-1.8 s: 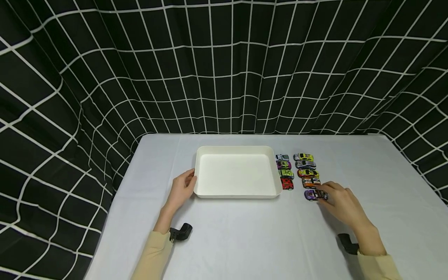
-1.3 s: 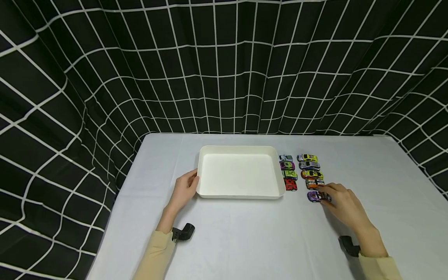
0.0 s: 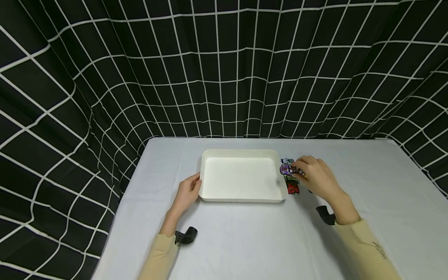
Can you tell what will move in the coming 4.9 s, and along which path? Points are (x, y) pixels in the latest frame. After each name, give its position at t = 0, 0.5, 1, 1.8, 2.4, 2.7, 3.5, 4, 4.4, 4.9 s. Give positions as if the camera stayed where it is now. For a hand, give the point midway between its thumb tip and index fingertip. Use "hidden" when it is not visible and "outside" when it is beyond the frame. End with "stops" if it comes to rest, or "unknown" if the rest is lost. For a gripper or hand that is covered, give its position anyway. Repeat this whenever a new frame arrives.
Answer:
purple toy car: (292, 170) (262, 164) (241, 163) (219, 162) (213, 161) stops
right hand: (297, 172) (267, 165) (247, 164) (225, 163) (219, 161) (218, 161) (227, 154) (259, 156) (295, 169) (320, 185)

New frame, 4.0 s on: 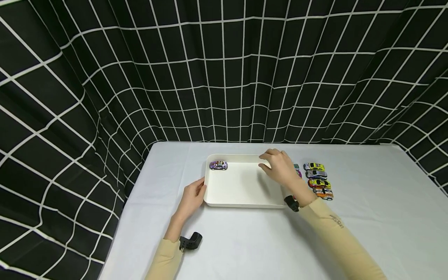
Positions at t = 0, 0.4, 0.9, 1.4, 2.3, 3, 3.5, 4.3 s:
orange toy car: (323, 194) (323, 194) (323, 194) (324, 193) (322, 188) (293, 169) (268, 165) (237, 166)
right hand: (264, 161) (300, 173) (326, 190) (330, 192) (328, 188) (298, 169) (273, 166) (241, 166)

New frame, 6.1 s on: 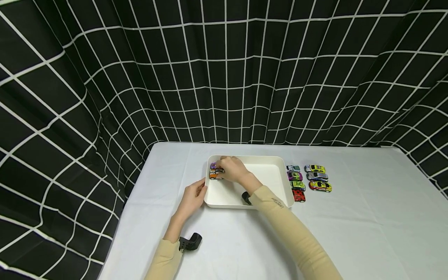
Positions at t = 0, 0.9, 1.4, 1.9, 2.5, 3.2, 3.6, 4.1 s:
right hand: (221, 173) (252, 168) (280, 172) (310, 177) (328, 184) (329, 187) (329, 186) (325, 182)

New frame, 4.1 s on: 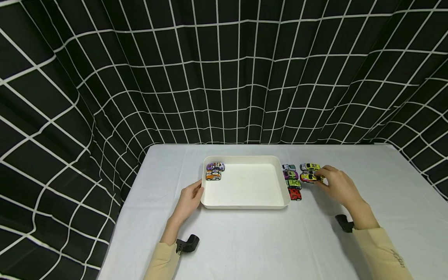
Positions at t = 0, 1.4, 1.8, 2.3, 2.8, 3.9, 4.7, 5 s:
yellow and red toy car: (311, 177) (247, 178) (234, 180) (224, 182) (217, 183) stops
right hand: (320, 180) (256, 180) (243, 182) (232, 182) (225, 184) (230, 175) (286, 168) (302, 171)

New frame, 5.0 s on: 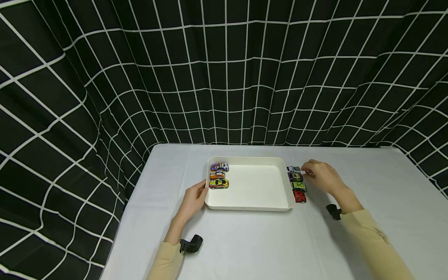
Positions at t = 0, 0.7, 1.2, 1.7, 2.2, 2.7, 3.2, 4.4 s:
silver toy car: hidden (318, 177) (318, 177) (318, 177) (309, 170) (288, 170) (261, 174) (224, 190)
right hand: (308, 173) (324, 177) (325, 177) (325, 177) (317, 172) (295, 171) (269, 175) (233, 189)

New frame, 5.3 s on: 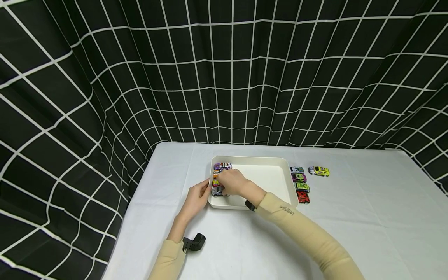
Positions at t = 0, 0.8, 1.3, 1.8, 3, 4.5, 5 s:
yellow and white toy car: (319, 171) (319, 171) (319, 171) hidden (319, 170) (309, 163) (281, 172)
right hand: (229, 190) (230, 191) (249, 174) (296, 168) (325, 170) (315, 165) (288, 175)

